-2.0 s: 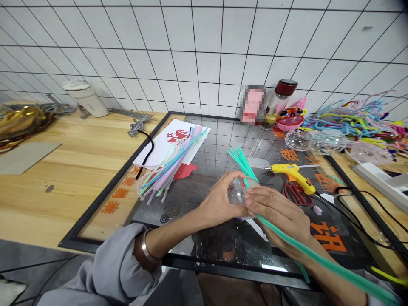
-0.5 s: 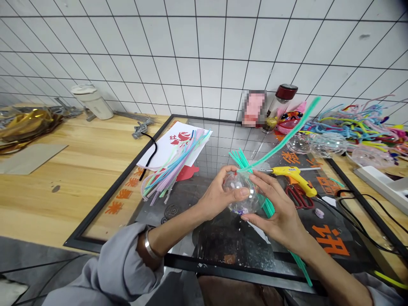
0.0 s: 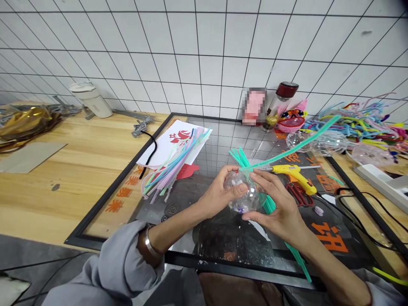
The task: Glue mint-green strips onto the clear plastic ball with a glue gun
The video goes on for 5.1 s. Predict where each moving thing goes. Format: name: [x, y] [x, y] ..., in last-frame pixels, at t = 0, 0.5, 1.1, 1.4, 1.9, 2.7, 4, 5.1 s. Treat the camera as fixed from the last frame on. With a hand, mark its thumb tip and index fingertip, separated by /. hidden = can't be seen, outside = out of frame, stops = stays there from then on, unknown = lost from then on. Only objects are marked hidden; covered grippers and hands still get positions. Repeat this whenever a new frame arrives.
mint-green pipe cleaner strip: [295, 150] [301, 148] [304, 149] [299, 143] [268, 134] [258, 139] [250, 139] [321, 190]
left hand: [248, 186]/[240, 172] [256, 211]/[242, 171] [256, 212]/[242, 171] [256, 210]/[244, 172] [249, 184]/[245, 173] [241, 171]/[250, 179] [240, 170]/[248, 179] [256, 213]/[248, 171]
right hand: [242, 217]/[250, 175] [249, 216]/[252, 176] [249, 214]/[252, 176] [248, 216]/[252, 175] [253, 204]/[255, 170] [249, 199]/[250, 169] [247, 199]/[246, 166] [265, 201]/[265, 177]

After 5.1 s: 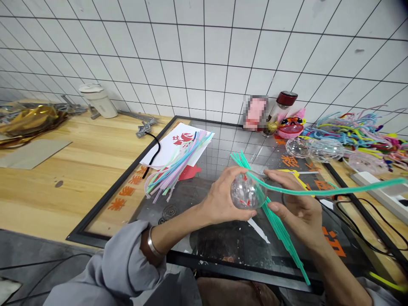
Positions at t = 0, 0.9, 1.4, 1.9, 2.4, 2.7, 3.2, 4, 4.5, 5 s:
clear plastic ball: [248, 191] [251, 199] [250, 197] [250, 197] [245, 194] [247, 196] [248, 195] [250, 200] stops
mint-green pipe cleaner strip: [319, 193] [330, 192] [333, 184] [311, 165] [254, 138] [259, 139] [263, 140] [304, 169] [319, 181] [319, 183]
yellow glue gun: [293, 175] [293, 175] [293, 175] [290, 176] [289, 176] [288, 176] [291, 167] [290, 168] [290, 169] [293, 170]
left hand: [257, 215]/[249, 173] [253, 222]/[256, 180] [253, 221]/[249, 173] [254, 222]/[244, 173] [253, 209]/[239, 172] [256, 216]/[239, 169] [257, 219]/[240, 168] [255, 229]/[245, 172] stops
right hand: [266, 203]/[266, 179] [277, 194]/[271, 190] [279, 188]/[273, 185] [274, 183]/[273, 168] [286, 174]/[296, 176] [285, 180]/[295, 185] [286, 179]/[294, 171] [284, 180]/[294, 181] [289, 182]/[297, 181] [291, 183]/[301, 185]

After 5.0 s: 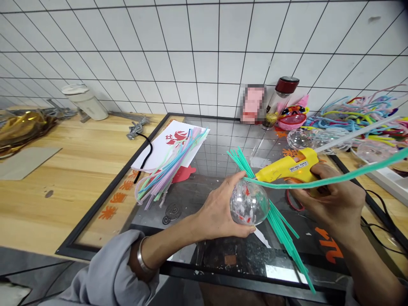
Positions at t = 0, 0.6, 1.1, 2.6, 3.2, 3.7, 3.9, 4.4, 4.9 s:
mint-green pipe cleaner strip: [325, 182] [324, 185] [325, 183] [327, 176] [326, 172] [332, 171] [320, 167] [325, 171] [338, 189]
yellow glue gun: [295, 167] [295, 167] [295, 167] [299, 168] [299, 168] [292, 167] [290, 167] [290, 174] [290, 174]

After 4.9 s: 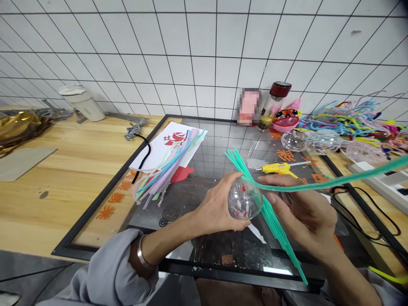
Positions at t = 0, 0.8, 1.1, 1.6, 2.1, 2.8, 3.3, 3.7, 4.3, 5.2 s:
mint-green pipe cleaner strip: [325, 185] [320, 222] [318, 225] [318, 229] [319, 232] [318, 235] [319, 234] [319, 234] [320, 221] [294, 159]
left hand: [247, 222]/[243, 176] [247, 224]/[243, 177] [248, 224]/[243, 176] [248, 224]/[246, 179] [250, 225]/[243, 175] [250, 226]/[246, 182] [249, 226]/[247, 179] [250, 228]/[250, 183] [252, 227]/[248, 184] [251, 214]/[237, 177]
right hand: [268, 199]/[263, 185] [271, 205]/[263, 201] [271, 206]/[261, 204] [268, 208]/[259, 207] [267, 209]/[256, 208] [268, 211]/[256, 210] [268, 209]/[256, 210] [266, 210]/[256, 209] [263, 209]/[256, 204] [291, 168]/[290, 164]

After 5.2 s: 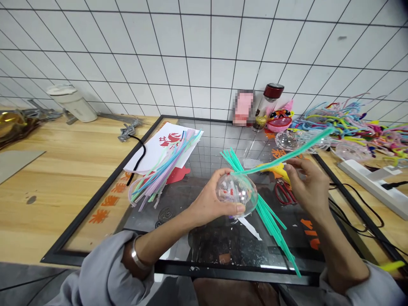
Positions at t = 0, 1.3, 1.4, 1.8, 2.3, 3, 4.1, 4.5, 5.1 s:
mint-green pipe cleaner strip: [287, 157] [282, 158] [288, 163] [284, 160] [285, 161] [289, 169] stops
right hand: [285, 166]/[283, 163] [274, 177]/[288, 179] [275, 178]/[289, 184] [275, 179]/[289, 188] [274, 179]/[284, 185] [274, 180]/[287, 185] [277, 182]/[288, 188] stops

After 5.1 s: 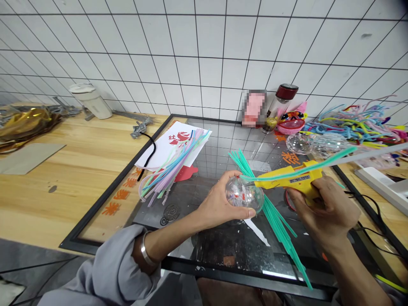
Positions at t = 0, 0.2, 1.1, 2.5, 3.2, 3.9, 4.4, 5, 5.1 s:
mint-green pipe cleaner strip: [302, 172] [303, 170] [300, 169] [303, 232] [295, 241] [293, 241] [291, 238] [295, 239] [294, 239]
yellow glue gun: [296, 178] [296, 175] [287, 173] [291, 175] stops
right hand: [289, 187]/[302, 194] [287, 185]/[303, 191] [279, 177]/[283, 168] [267, 202]/[259, 208] [264, 211]/[254, 214] [260, 220]/[250, 217] [261, 219]/[250, 216] stops

